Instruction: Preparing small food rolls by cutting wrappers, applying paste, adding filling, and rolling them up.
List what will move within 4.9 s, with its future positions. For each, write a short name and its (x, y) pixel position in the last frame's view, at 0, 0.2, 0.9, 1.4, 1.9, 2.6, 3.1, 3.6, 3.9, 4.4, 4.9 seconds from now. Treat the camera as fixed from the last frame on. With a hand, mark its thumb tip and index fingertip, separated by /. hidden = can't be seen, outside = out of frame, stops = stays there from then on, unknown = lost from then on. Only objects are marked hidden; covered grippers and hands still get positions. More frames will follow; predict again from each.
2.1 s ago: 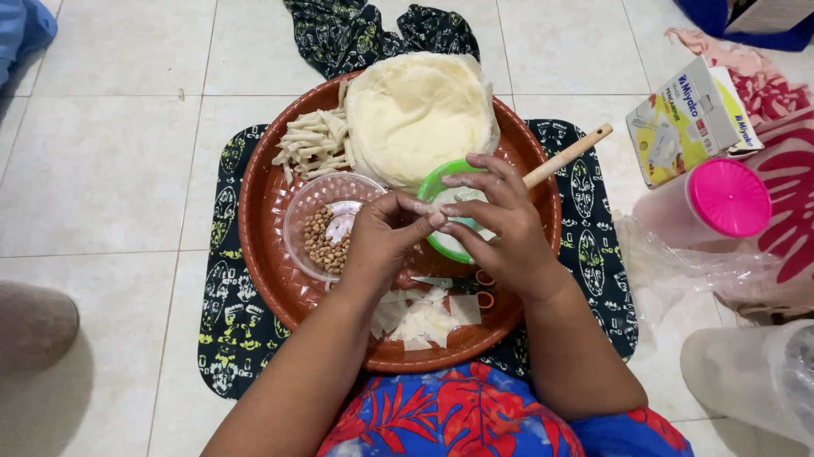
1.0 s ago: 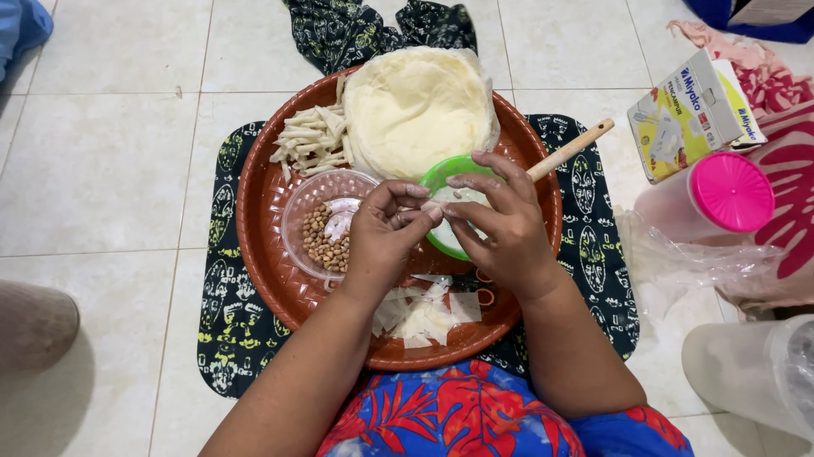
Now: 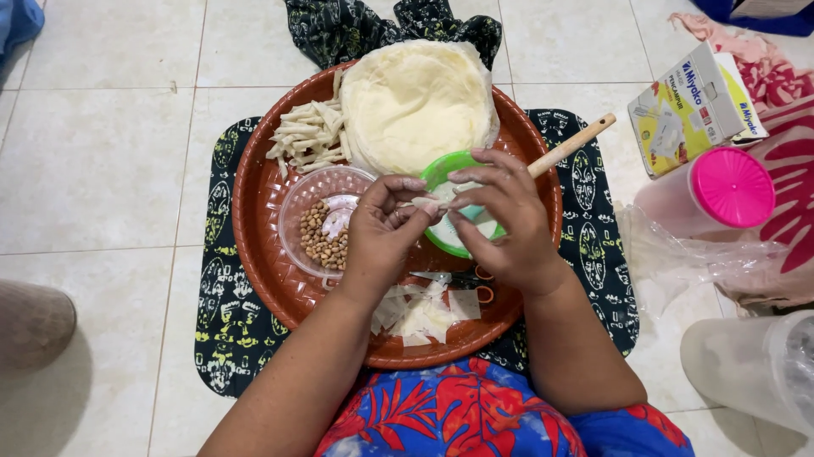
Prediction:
small pastry wrapper piece: (464, 303) (464, 303) (464, 303) (464, 303) (464, 303) (456, 314) (470, 316) (429, 241) (366, 210) (287, 182) (299, 182)
left hand: (429, 208)/(418, 186) (429, 209)/(417, 188) (435, 214)/(424, 188) (427, 211)/(416, 186) (331, 200)/(332, 193) (415, 236)/(414, 228) (413, 232)/(415, 230) (434, 270)/(426, 224) (354, 209)/(356, 202) (276, 189)/(275, 179) (285, 192)/(284, 184)
right hand: (448, 210)/(450, 206) (452, 208)/(452, 189) (443, 212)/(447, 207) (452, 207)/(458, 201) (461, 198)/(462, 180) (464, 307)/(450, 296) (472, 312)/(455, 298) (435, 240)/(433, 211) (396, 210)/(394, 171) (354, 220)/(330, 225) (353, 231)/(352, 228)

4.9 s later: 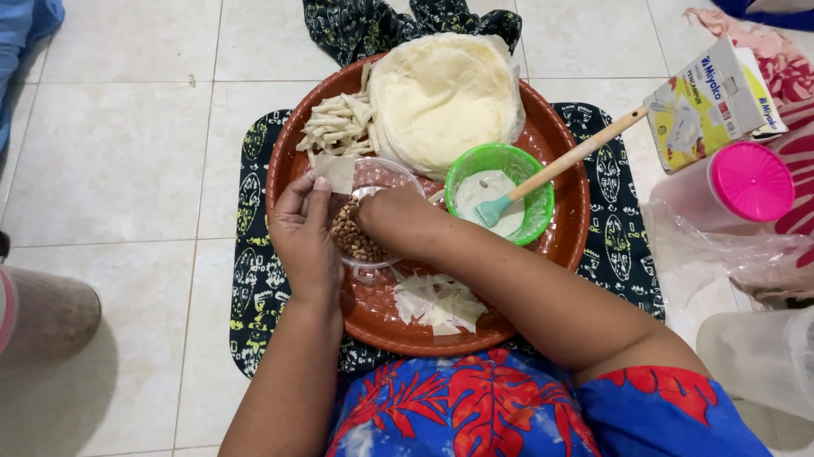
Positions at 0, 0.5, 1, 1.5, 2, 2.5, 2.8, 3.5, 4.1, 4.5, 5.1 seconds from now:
small pastry wrapper piece: (334, 173) (356, 173) (476, 174) (470, 167) (463, 168) (470, 175) (475, 178) (466, 173) (462, 174) (456, 177) (458, 180)
left hand: (320, 183)/(318, 175) (338, 181)/(335, 168) (452, 176)/(457, 168) (453, 177)/(453, 162) (463, 187)/(451, 163) (466, 191)/(456, 170) (477, 196)/(469, 171) (456, 192)/(452, 167) (453, 186)/(452, 156) (445, 188)/(448, 154) (446, 187)/(448, 151)
right hand: (381, 222)/(379, 219) (415, 193)/(399, 193) (498, 173)/(504, 168) (472, 180)/(478, 176) (471, 192)/(475, 181) (475, 185)/(479, 183) (479, 191)/(488, 183) (469, 187)/(478, 180) (467, 182)/(472, 182) stops

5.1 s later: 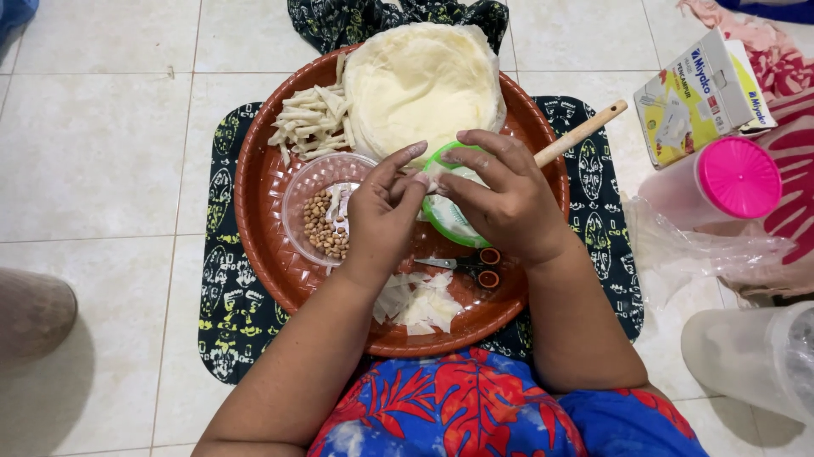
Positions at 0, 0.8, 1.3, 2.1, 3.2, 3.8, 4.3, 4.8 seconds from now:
silicone brush with wooden handle: (546, 155) (546, 155) (546, 155) (546, 155) (517, 168) (495, 167) (607, 157) (604, 159)
small pastry wrapper piece: (430, 178) (426, 175) (439, 185) (438, 171) (452, 150) (441, 153) (434, 192) (433, 200)
left hand: (420, 185)/(421, 147) (429, 188)/(423, 141) (437, 200)/(430, 147) (447, 187)/(438, 171) (451, 164)/(446, 160) (450, 167)/(440, 163) (434, 203)/(423, 198) (430, 209)/(423, 202)
right hand: (439, 177)/(437, 177) (446, 181)/(432, 166) (451, 187)/(448, 178) (448, 183)/(450, 175) (579, 114)/(617, 76) (492, 168)/(484, 146) (635, 152)/(624, 143) (625, 156)/(618, 147)

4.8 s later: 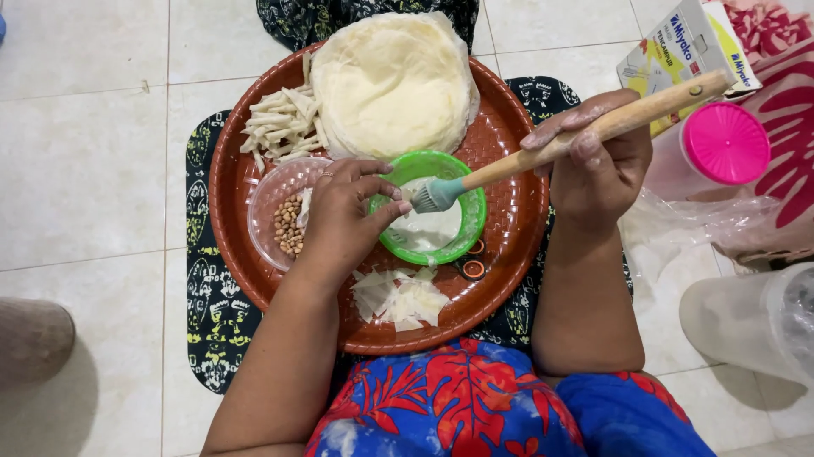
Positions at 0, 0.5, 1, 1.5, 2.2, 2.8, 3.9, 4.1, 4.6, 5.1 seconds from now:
silicone brush with wooden handle: (570, 141) (571, 143) (568, 140) (538, 143) (480, 143) (465, 151) stops
small pastry wrapper piece: (407, 196) (405, 196) (400, 194) (398, 192) (394, 189) (391, 186) (393, 187) (394, 190) (384, 190) (386, 189)
left hand: (405, 205)/(398, 198) (402, 213)/(395, 200) (397, 209)/(390, 197) (396, 205)/(388, 198) (391, 202)/(382, 201) (398, 200)/(387, 196) (403, 203)/(389, 196) (403, 205)/(387, 194) (404, 208)/(385, 190) (405, 201)/(382, 182)
right hand: (590, 136)/(584, 126) (589, 138)/(594, 120) (593, 129)/(598, 114) (555, 130)/(553, 116) (503, 112)/(520, 70) (459, 141)/(451, 138) (403, 197)/(404, 191) (402, 200)/(403, 193) (408, 200)/(389, 192) (416, 198)/(388, 189)

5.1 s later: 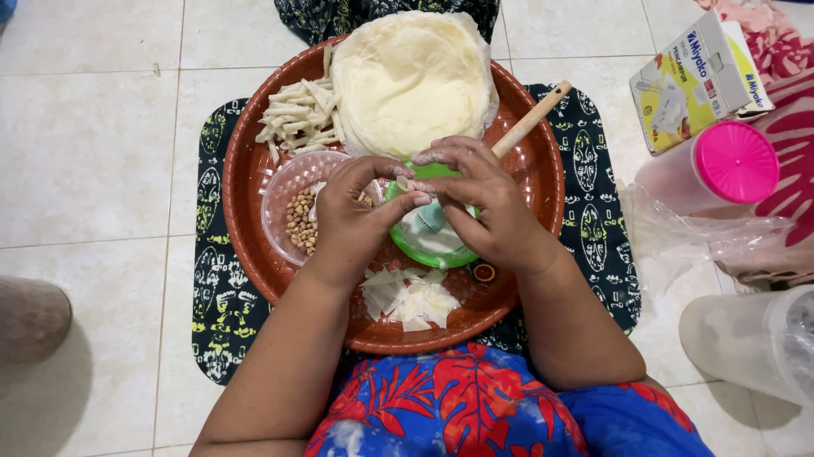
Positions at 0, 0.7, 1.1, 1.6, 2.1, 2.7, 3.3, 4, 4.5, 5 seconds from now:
small pastry wrapper piece: (410, 185) (374, 180) (275, 112) hidden hidden hidden hidden hidden hidden hidden
small pastry wrapper piece: hidden hidden hidden (378, 277) (396, 280) (388, 259) (405, 300) (414, 298) stops
left hand: (427, 198)/(406, 179) (410, 184)/(378, 176) (283, 121)/(265, 105) (306, 138)/(303, 126) (376, 250)/(385, 235) (374, 273)/(372, 247) (403, 310)/(405, 298) (403, 310)/(411, 298) stops
right hand: (439, 197)/(412, 185) (447, 182)/(421, 174) (445, 294)/(421, 283) (398, 303)/(392, 290) (425, 288)/(419, 279) (426, 298)/(420, 290) (357, 197)/(346, 203) (346, 209)/(344, 216) (332, 192)/(320, 194) (306, 127)/(296, 132)

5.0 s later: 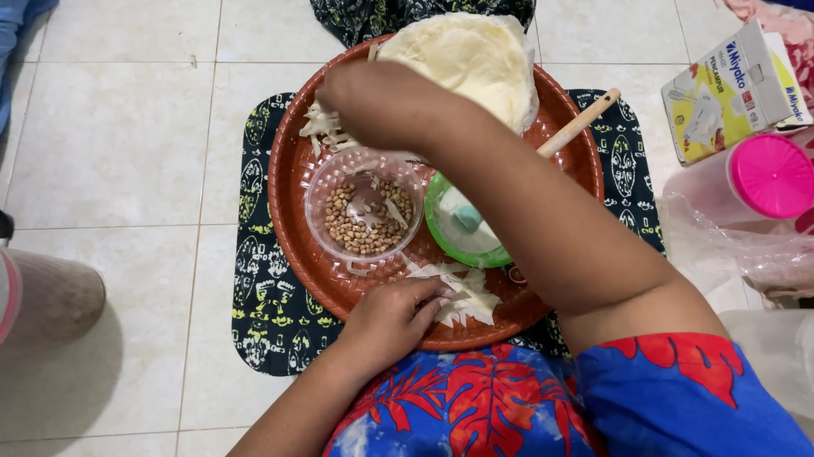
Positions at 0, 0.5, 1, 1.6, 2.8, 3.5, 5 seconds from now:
small pastry wrapper piece: (452, 292) (453, 294) (447, 280) (471, 171) (469, 173) (473, 172) (477, 178)
left hand: (438, 305)/(446, 293) (441, 308)/(446, 295) (434, 295)/(438, 280) (452, 170)/(456, 160) (463, 188)/(460, 172) (472, 192)/(466, 170) (471, 197)/(467, 175)
right hand: (352, 118)/(340, 122) (393, 211)/(381, 218) (379, 196)/(369, 202) (494, 183)/(499, 171) (481, 194)/(483, 191) (478, 188)/(484, 177) (480, 187)/(491, 189)

